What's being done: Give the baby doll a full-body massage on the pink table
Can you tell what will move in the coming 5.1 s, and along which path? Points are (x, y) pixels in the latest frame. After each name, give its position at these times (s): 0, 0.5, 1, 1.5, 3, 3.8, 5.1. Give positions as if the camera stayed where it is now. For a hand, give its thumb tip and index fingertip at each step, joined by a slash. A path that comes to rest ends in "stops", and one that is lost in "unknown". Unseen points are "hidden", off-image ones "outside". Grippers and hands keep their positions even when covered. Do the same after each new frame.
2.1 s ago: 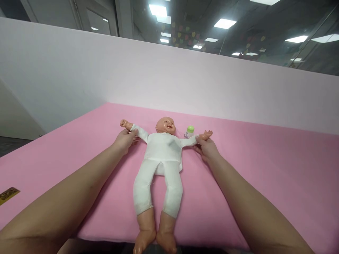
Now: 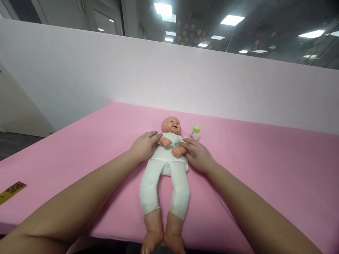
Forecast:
right hand: (186, 152)/(179, 144) (186, 150)/(181, 142) (201, 141)/(202, 140) (194, 142)/(197, 133) (203, 141)/(204, 140) (185, 155)/(176, 150) (200, 138)/(207, 127)

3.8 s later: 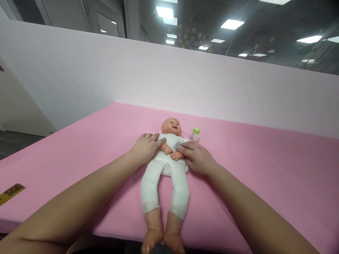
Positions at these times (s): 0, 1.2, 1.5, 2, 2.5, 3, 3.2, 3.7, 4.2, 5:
left hand: (158, 147)/(166, 141) (150, 132)/(147, 130) (158, 141)/(162, 133) (158, 144)/(165, 138) (146, 133)/(145, 133) (149, 130)/(147, 129) (159, 143)/(163, 136) (157, 146)/(167, 141) (146, 132)/(143, 130) (158, 142)/(160, 135)
right hand: (184, 156)/(176, 151) (199, 140)/(207, 129) (186, 151)/(181, 146) (184, 154)/(178, 149) (201, 141)/(203, 140) (196, 141)/(201, 132) (186, 154)/(180, 147) (183, 157)/(175, 151) (200, 141)/(201, 138) (186, 153)/(181, 146)

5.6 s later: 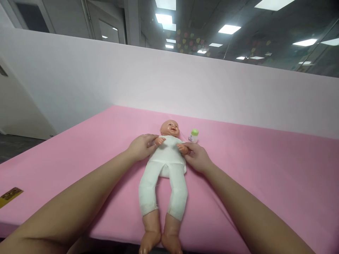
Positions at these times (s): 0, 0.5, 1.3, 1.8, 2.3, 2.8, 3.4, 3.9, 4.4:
left hand: (158, 145)/(161, 138) (132, 130)/(126, 128) (149, 234)/(151, 179) (142, 228)/(131, 187) (132, 186)/(126, 167) (155, 157)/(151, 140) (157, 163)/(151, 143) (137, 207)/(130, 177) (141, 184)/(133, 160)
right hand: (184, 154)/(180, 146) (200, 143)/(203, 138) (197, 143)/(200, 138) (197, 143)/(201, 138) (195, 143)/(203, 132) (179, 152)/(172, 147) (184, 148)/(182, 138) (200, 143)/(203, 141) (198, 140)/(198, 137)

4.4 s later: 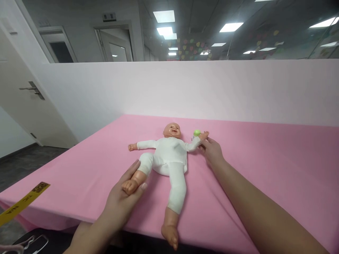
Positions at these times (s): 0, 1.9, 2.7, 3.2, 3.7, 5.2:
left hand: (145, 182)/(139, 161) (147, 193)/(143, 170) (162, 156)/(157, 143) (153, 173)/(148, 156) (139, 193)/(135, 174) (151, 178)/(142, 155)

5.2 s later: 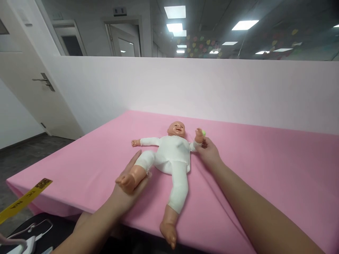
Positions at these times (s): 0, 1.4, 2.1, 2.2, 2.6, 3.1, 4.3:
left hand: (153, 175)/(145, 151) (163, 156)/(158, 142) (138, 206)/(136, 174) (137, 210)/(136, 177) (147, 196)/(144, 166) (161, 157)/(156, 142) (143, 200)/(146, 174)
right hand: (196, 146)/(198, 138) (186, 154)/(179, 147) (206, 144)/(209, 140) (206, 145)/(208, 142) (205, 142)/(210, 133) (182, 154)/(176, 148) (208, 143)/(214, 136)

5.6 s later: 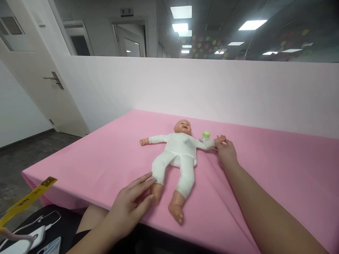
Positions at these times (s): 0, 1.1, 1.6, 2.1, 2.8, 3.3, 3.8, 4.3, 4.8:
left hand: (151, 196)/(157, 180) (154, 143)/(149, 129) (152, 140)/(148, 134) (159, 135)/(157, 136) (158, 134)/(159, 135) (167, 135)/(166, 134) (178, 143)/(184, 135) (170, 133)/(169, 130) unknown
right hand: (215, 141)/(221, 138) (222, 146)/(229, 140) (187, 177)/(190, 156) (183, 216)/(186, 185) (211, 195)/(219, 185) (207, 181)/(216, 168) (188, 154)/(191, 145) (196, 177)/(200, 162) (198, 209)/(189, 192)

